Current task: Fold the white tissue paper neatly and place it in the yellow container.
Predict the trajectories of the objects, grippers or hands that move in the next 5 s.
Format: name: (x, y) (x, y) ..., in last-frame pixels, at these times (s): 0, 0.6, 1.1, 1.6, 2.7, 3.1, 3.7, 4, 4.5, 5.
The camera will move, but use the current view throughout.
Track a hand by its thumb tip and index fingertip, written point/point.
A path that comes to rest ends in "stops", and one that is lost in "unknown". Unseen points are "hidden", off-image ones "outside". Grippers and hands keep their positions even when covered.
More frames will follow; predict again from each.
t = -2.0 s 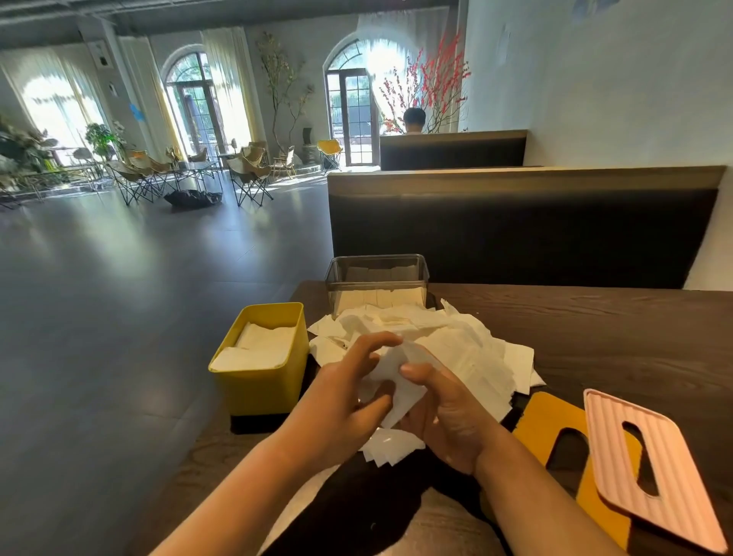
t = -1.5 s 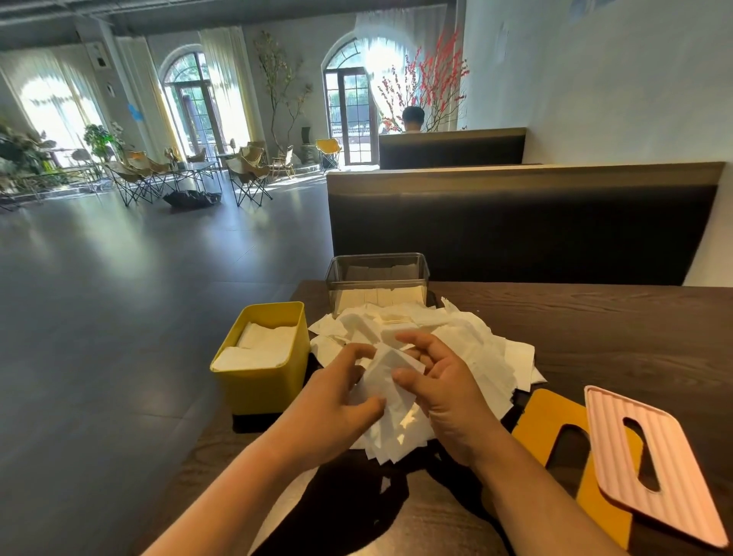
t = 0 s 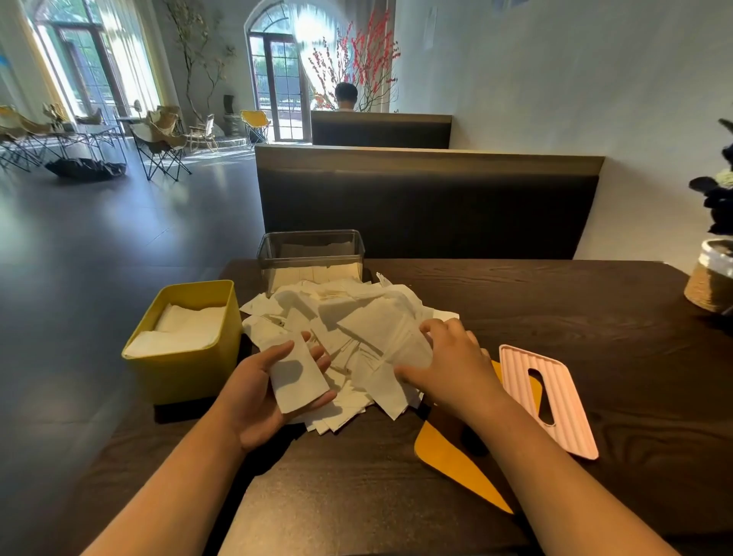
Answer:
stack of folded white tissues: (295, 374) (297, 375) (298, 374) (300, 382) (254, 383) (212, 422) (200, 430) (201, 429) (223, 420) (239, 411)
white tissue sheet: (412, 350) (417, 346) (418, 351) (331, 397) hidden hidden hidden hidden hidden hidden
white tissue sheet: hidden hidden hidden hidden hidden (282, 407) (280, 416) (276, 409) (222, 407) hidden
left hand: (298, 346)/(315, 338) (301, 347)/(315, 339) (298, 346)/(314, 337) (302, 345)/(327, 343) (251, 348)/(278, 349) (215, 385)/(239, 387) (196, 395)/(225, 393) (196, 393)/(220, 390) (222, 378)/(250, 371) (238, 383)/(258, 384)
right hand: (394, 363)/(419, 322) (403, 354)/(427, 334) (409, 359)/(416, 356) (331, 368)/(321, 359) (328, 358)/(317, 351) (284, 419)/(282, 384) (279, 419)/(266, 395) (267, 414)/(260, 404) (232, 377)/(232, 352) (305, 401)/(299, 375)

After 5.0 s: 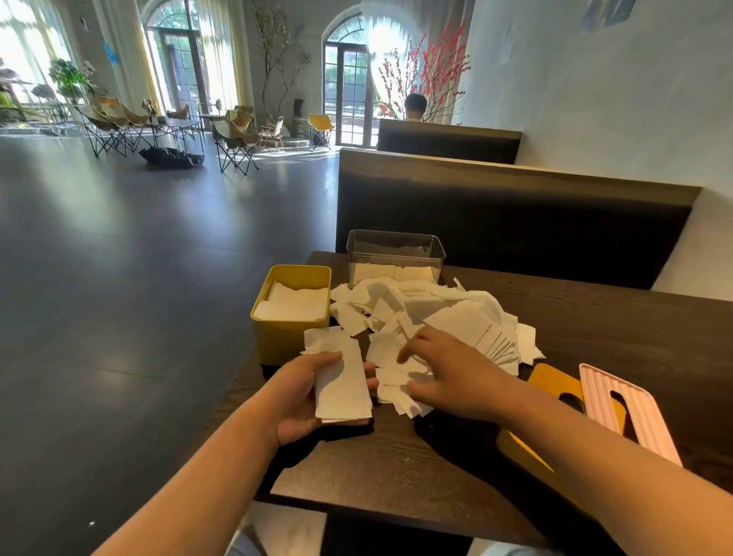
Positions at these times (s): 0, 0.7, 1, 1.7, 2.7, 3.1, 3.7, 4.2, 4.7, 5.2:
stack of folded white tissues: (340, 378) (357, 371) (367, 364) (362, 354) (387, 371) (385, 370) (389, 360) (388, 368) (402, 377) (410, 382)
left hand: (343, 353)/(355, 358) (363, 352)/(372, 361) (366, 344)/(377, 347) (364, 333)/(370, 333) (379, 323)/(409, 341) (383, 357)/(394, 352) (378, 348)/(397, 346) (407, 351)/(410, 340) (422, 384)/(420, 335) (405, 403)/(404, 340)
right hand: (400, 379)/(394, 356) (419, 397)/(409, 376) (417, 412)/(407, 373) (419, 359)/(418, 364) (398, 339)/(392, 330) (399, 348)/(399, 336) (400, 330)/(406, 315) (410, 326)/(412, 309) (414, 377)/(414, 325) (421, 392)/(425, 353)

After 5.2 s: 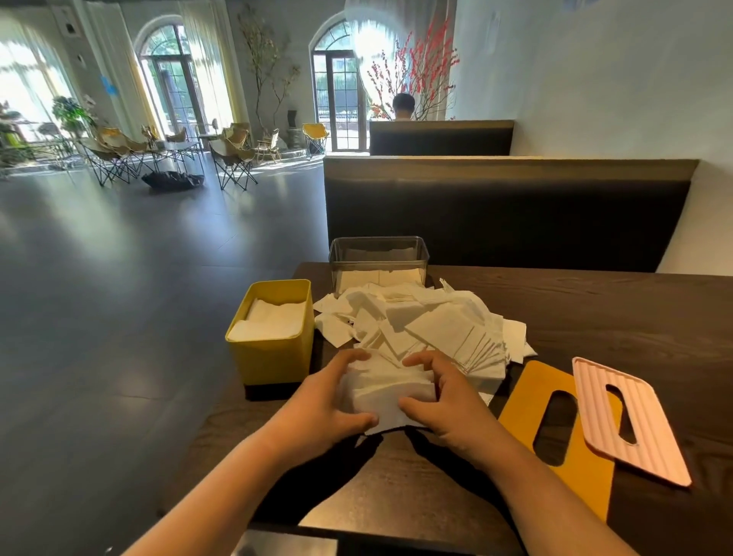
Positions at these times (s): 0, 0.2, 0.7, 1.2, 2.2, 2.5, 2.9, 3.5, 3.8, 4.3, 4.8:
stack of folded white tissues: (386, 395) (382, 397) (385, 395) (384, 394) (384, 398) (385, 391) (390, 394) (391, 385) (396, 385) (393, 378) (390, 381)
left hand: (381, 418)/(377, 352) (375, 420)/(365, 351) (381, 432)/(376, 383) (370, 422)/(346, 413) (377, 429)/(374, 404) (376, 416)/(359, 376) (386, 413)/(370, 345) (374, 403)/(371, 345) (371, 395)/(376, 345) (370, 392)/(368, 334) (372, 393)/(364, 325)
right hand: (399, 404)/(402, 363) (401, 407)/(397, 374) (393, 414)/(393, 371) (396, 414)/(392, 369) (397, 417)/(388, 373) (409, 405)/(396, 375) (409, 412)/(407, 349) (406, 396)/(411, 337) (417, 394)/(411, 343) (412, 386)/(417, 339) (401, 397)/(410, 341)

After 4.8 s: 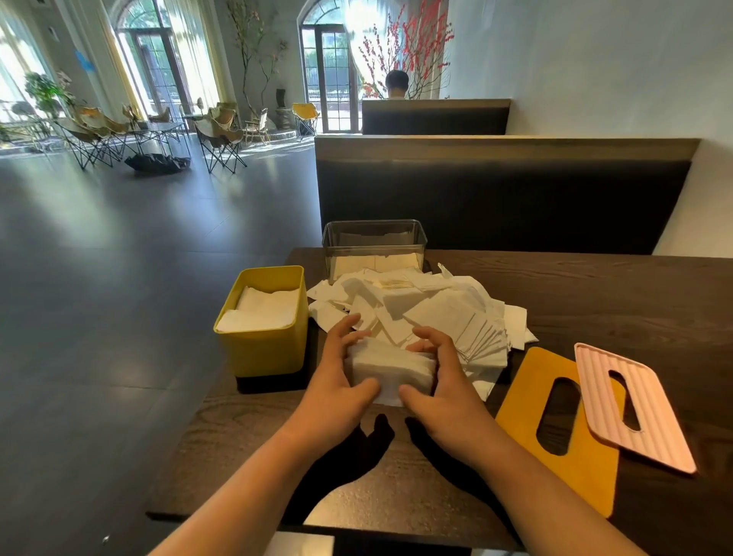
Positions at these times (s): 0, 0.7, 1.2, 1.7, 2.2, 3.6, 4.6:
stack of folded white tissues: (389, 370) (391, 370) (390, 374) (393, 374) (392, 386) (385, 374) (382, 375)
left hand: (371, 383)/(362, 313) (368, 384)/(365, 318) (377, 386)/(372, 315) (369, 385)/(374, 321) (369, 375)/(367, 329) (365, 378)/(365, 331) (375, 388)/(372, 343)
right hand: (401, 386)/(410, 328) (403, 384)/(410, 330) (396, 398)/(403, 334) (404, 393)/(399, 348) (399, 381)/(402, 349) (403, 378)/(406, 322) (411, 380)/(420, 374)

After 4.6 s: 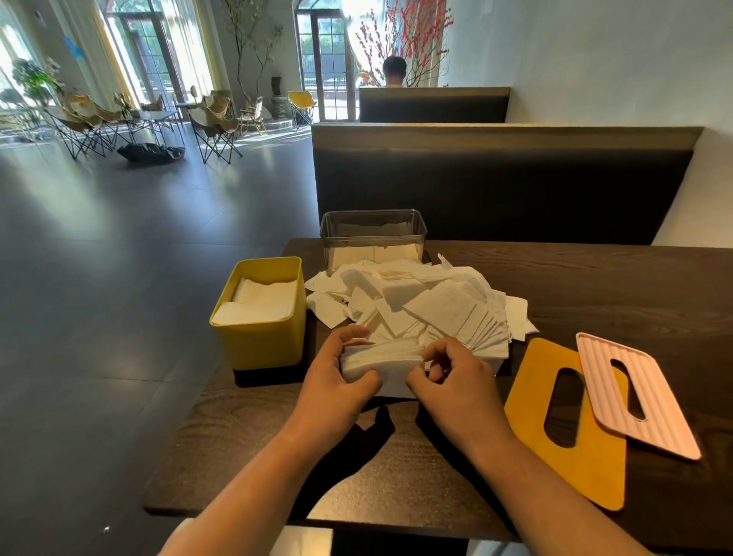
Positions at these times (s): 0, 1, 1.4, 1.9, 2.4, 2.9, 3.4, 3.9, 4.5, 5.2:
stack of folded white tissues: (383, 367) (384, 367) (381, 367) (382, 366) (387, 377) (384, 369) (392, 365) (393, 365) (392, 368) (327, 321)
left hand: (376, 380)/(372, 335) (378, 383)/(381, 339) (378, 382)/(382, 340) (385, 377)/(382, 339) (379, 381)/(384, 340) (370, 368)/(348, 320) (380, 381)/(366, 312) (383, 377)/(364, 308) (385, 386)/(370, 314) (317, 310)/(315, 288)
right hand: (413, 372)/(422, 366) (417, 359)/(418, 355) (411, 366)/(419, 354) (406, 368)/(412, 328) (407, 381)/(414, 311) (410, 371)/(401, 347) (412, 384)/(403, 339) (416, 377)/(403, 327) (424, 376)/(403, 331) (352, 305)/(342, 289)

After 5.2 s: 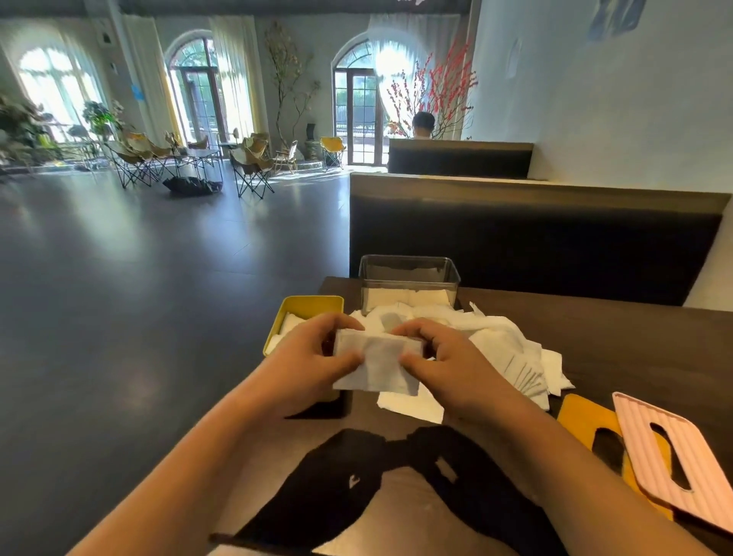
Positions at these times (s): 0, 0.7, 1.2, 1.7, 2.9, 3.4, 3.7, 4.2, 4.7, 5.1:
stack of folded white tissues: (378, 361) (311, 311) (313, 318) stops
left hand: (369, 351)/(367, 330) (298, 294)/(302, 298) (306, 302)/(306, 297) (311, 319)/(311, 321) (425, 360)/(426, 352) (437, 362)/(434, 342) (408, 358)/(394, 333) (417, 357)/(404, 332) (425, 365)/(418, 338) (478, 387)/(446, 334)
right hand: (398, 348)/(390, 331) (330, 293)/(324, 296) (321, 303)/(317, 299) (326, 316)/(335, 326) (494, 327)/(483, 329) (494, 384)/(492, 350) (482, 385)/(485, 345) (487, 377)/(491, 340) (514, 355)/(513, 336) (509, 352)/(505, 338)

